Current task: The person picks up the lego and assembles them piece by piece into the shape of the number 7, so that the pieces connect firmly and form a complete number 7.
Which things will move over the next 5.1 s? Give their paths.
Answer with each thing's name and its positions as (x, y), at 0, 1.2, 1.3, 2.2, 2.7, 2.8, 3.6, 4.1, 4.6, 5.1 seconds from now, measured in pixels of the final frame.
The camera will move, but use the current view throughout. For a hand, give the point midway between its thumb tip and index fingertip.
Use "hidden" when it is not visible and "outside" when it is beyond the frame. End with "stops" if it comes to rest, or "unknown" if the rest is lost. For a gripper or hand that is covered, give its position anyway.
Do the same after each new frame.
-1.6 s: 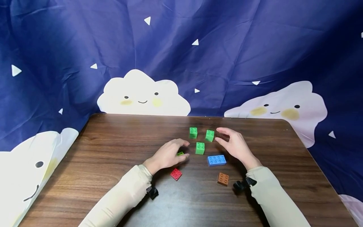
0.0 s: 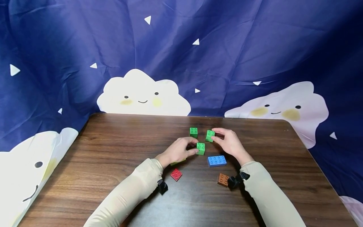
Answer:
green square lego brick: (210, 136) (209, 139) (208, 140) (202, 142) stops
right hand: (216, 133) (215, 137) (215, 137) (209, 140) stops

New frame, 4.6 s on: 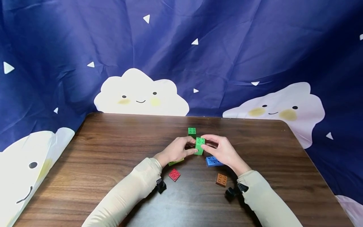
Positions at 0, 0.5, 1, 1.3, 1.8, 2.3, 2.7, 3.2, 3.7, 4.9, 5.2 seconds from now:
green square lego brick: (192, 132) (192, 132) (192, 132) (192, 132) (192, 132) (192, 132) (192, 133) (191, 133) (192, 133) (198, 133) (201, 135)
left hand: (202, 148) (202, 148) (195, 143) (192, 138) (190, 133) (192, 132) (194, 132) (194, 133) (194, 132) (200, 132) (203, 134)

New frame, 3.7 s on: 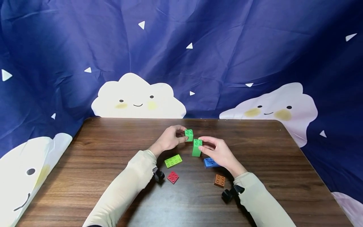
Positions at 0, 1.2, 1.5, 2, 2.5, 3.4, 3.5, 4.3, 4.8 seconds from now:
green square lego brick: (189, 135) (195, 135) (198, 137) stops
left hand: (191, 134) (197, 134) (200, 136) (201, 137) stops

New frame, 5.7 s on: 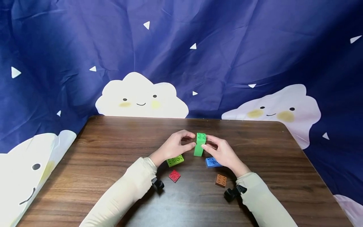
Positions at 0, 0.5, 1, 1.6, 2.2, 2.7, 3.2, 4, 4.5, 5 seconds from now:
lime long lego plate: (175, 161) (175, 161) (175, 161) (175, 160) (176, 160) (176, 159) (175, 158) (176, 148) (178, 142) (184, 137)
left hand: (199, 141) (190, 147) (183, 152) (176, 159) (173, 160) (174, 160) (173, 157) (174, 149) (174, 143) (180, 138)

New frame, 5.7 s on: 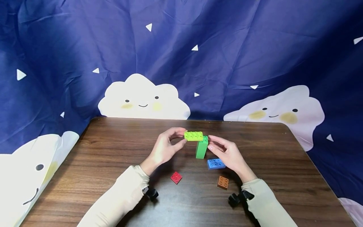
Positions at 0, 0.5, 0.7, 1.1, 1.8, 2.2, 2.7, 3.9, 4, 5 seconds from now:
left hand: (190, 137) (195, 136) (195, 137) (196, 137) (195, 138) (196, 138) (196, 138) (188, 149) (187, 152) (180, 173)

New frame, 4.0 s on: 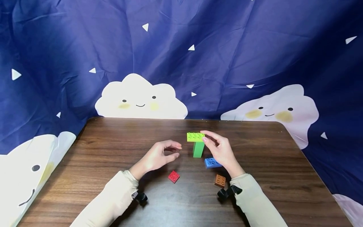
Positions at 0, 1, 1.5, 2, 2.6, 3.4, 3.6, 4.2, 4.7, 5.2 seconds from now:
red square lego plate: (174, 177) (174, 177) (174, 177) (174, 174) (172, 167) (175, 153) (175, 150) (179, 140) (183, 137) (182, 137)
left hand: (184, 151) (177, 172) (177, 176) (177, 174) (175, 167) (176, 153) (177, 149) (181, 139) (184, 136) (185, 137)

